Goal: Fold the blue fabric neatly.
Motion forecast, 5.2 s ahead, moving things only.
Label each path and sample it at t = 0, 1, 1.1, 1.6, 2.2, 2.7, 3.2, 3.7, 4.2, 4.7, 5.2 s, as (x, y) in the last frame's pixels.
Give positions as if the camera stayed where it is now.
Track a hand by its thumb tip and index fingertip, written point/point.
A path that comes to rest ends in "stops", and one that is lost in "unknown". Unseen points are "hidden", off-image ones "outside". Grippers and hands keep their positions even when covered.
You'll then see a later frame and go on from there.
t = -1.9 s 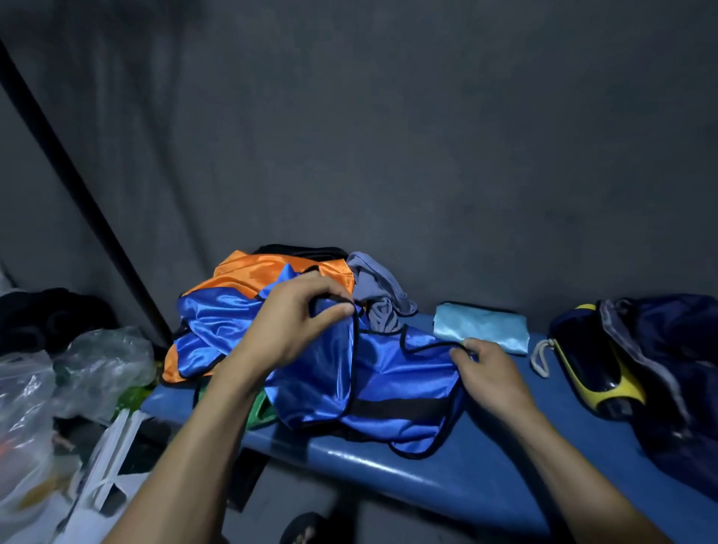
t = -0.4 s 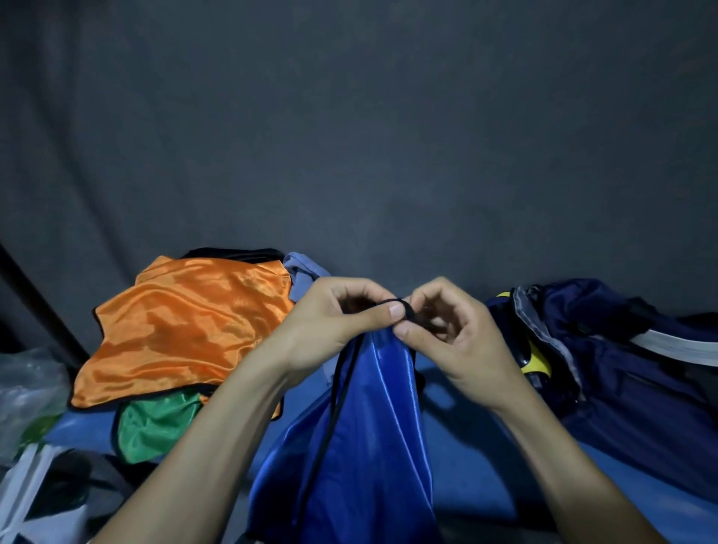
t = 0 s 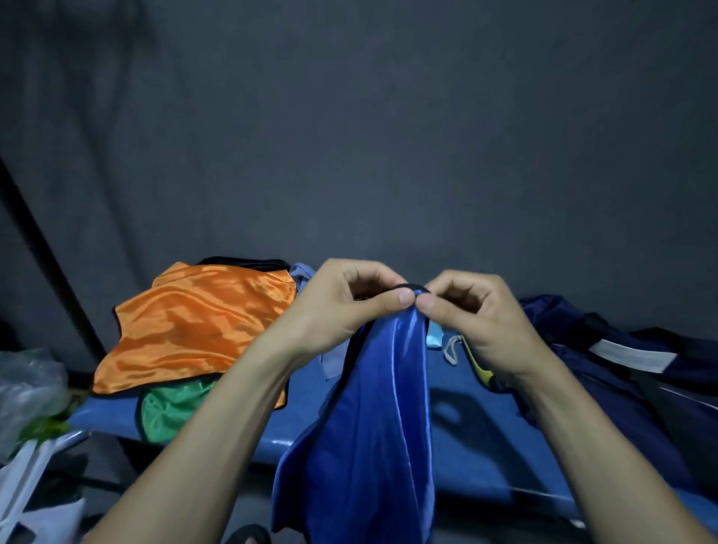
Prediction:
royal blue satin vest with black trim: (368, 432) (478, 402) (467, 399) (391, 408) (384, 396) (381, 407) (403, 412) (412, 432) (386, 476) (371, 499) (400, 484)
left hand: (409, 296)/(409, 301) (300, 332)/(257, 341) (289, 326)/(265, 337) (245, 239)/(247, 240) (251, 214)/(261, 216) (245, 227)/(244, 221) (256, 227)/(272, 228) (237, 269)/(244, 276) (397, 307)/(400, 286) (383, 300)/(387, 286) (347, 280)/(378, 270)
right hand: (416, 299)/(420, 311) (662, 113)/outside (652, 145)/(688, 146) (569, 262)/(557, 248) (555, 282)/(559, 265) (563, 275)/(556, 275) (598, 278)/(595, 280) (643, 295)/(648, 308) (416, 308)/(425, 316) (388, 303)/(397, 306) (450, 296)/(442, 271)

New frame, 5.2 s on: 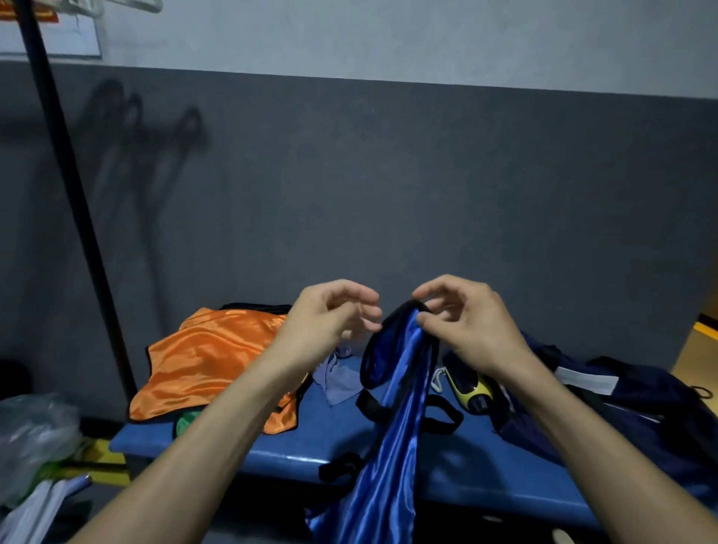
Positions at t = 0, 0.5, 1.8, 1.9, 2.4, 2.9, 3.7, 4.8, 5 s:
royal blue satin vest with black trim: (393, 443) (423, 423) (408, 418) (397, 416) (374, 407) (420, 416) (367, 435) (321, 410) (316, 417)
left hand: (355, 309)/(375, 302) (390, 386)/(390, 350) (355, 267)/(350, 273) (356, 271)/(356, 273) (356, 246)/(350, 252) (350, 266)/(343, 263) (440, 292)/(412, 307) (239, 353)/(234, 368) (240, 350)/(227, 344)
right hand: (421, 319)/(415, 302) (424, 297)/(421, 271) (480, 277)/(473, 272) (474, 281)/(471, 278) (462, 292)/(468, 297) (460, 264)/(462, 256) (471, 326)/(467, 336) (283, 333)/(279, 332) (276, 332)/(272, 328)

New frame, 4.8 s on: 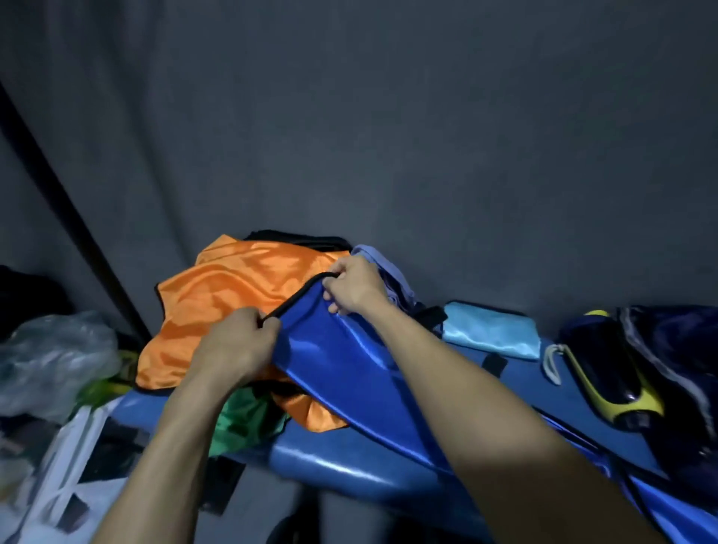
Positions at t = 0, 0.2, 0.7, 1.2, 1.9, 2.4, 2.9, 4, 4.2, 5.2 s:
royal blue satin vest with black trim: (387, 404) (380, 413) (453, 471) (421, 411) (485, 435) (493, 439) (501, 447) (472, 470) (489, 477) (473, 454)
left hand: (269, 316)/(263, 338) (271, 313)/(252, 299) (496, 430)/(496, 426) (617, 489)/(534, 492) outside outside outside (486, 420)/(476, 401) (497, 404)/(491, 379) (482, 367)/(487, 354)
right hand: (333, 282)/(328, 280) (324, 281)/(317, 274) (581, 399)/(581, 402) (688, 512)/outside (704, 498)/outside outside outside outside outside outside

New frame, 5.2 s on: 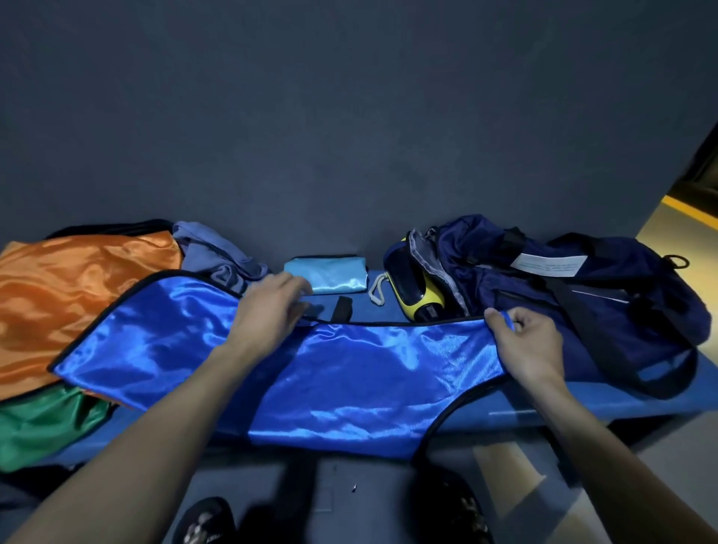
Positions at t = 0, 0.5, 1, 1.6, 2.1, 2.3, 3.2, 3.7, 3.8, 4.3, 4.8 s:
royal blue satin vest with black trim: (286, 376) (291, 370) (270, 365) (343, 385) (326, 360) (335, 365) (278, 385) (295, 382) stops
left hand: (303, 305)/(304, 293) (262, 272)/(257, 276) (391, 373)/(394, 354) (359, 334)/(355, 316) (416, 366)/(424, 321) (427, 358)/(435, 337) (226, 283)/(251, 311) (241, 305)/(219, 327) (234, 300)/(217, 325) (224, 294)/(215, 311) (225, 299)/(217, 303)
right hand: (490, 309)/(513, 338) (495, 310)/(514, 343) (499, 303)/(516, 337) (549, 296)/(559, 328) (553, 282)/(571, 319) (552, 263)/(561, 299) (226, 308)/(227, 312) (343, 334)/(344, 321) (351, 323)/(354, 321) (356, 310)/(352, 322) (373, 326)/(369, 317)

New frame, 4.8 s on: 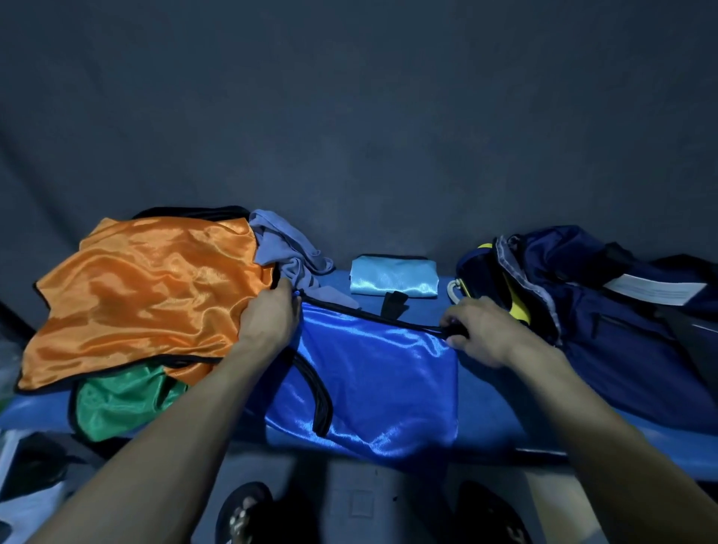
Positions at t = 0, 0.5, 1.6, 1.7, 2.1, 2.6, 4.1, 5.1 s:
royal blue satin vest with black trim: (359, 381) (356, 381) (355, 381) (354, 381) (355, 381) (358, 374) (341, 393) (326, 385)
left hand: (295, 292)/(286, 295) (284, 289)/(276, 293) (282, 290)/(283, 295) (284, 288)/(284, 292) (296, 295)/(291, 271) (391, 370)/(382, 322) (327, 319)/(340, 335) (298, 328)/(296, 320)
right hand: (448, 338)/(443, 327) (441, 327)/(455, 321) (448, 318)/(448, 321) (446, 320)/(448, 319) (439, 305)/(463, 293) (420, 322)/(448, 341) (344, 331)/(340, 296) (379, 456)/(350, 443)

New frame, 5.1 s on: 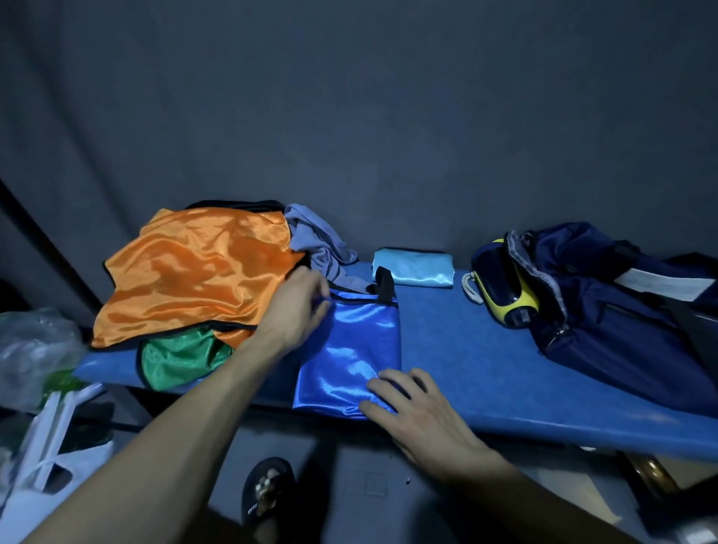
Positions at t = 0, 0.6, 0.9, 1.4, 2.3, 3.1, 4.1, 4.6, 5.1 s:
left hand: (327, 304)/(326, 296) (353, 314)/(356, 296) (352, 319)/(352, 304) (348, 319)/(352, 303) (349, 318)/(352, 301) (345, 310)/(346, 300) (317, 287)/(318, 285) (308, 275)/(318, 273) (323, 282)/(332, 279)
right hand: (396, 417)/(371, 403) (378, 363)/(379, 360) (390, 313)/(394, 305) (394, 301)/(394, 304) (387, 297)/(392, 298) (392, 290)/(381, 288) (392, 286)/(377, 288) stops

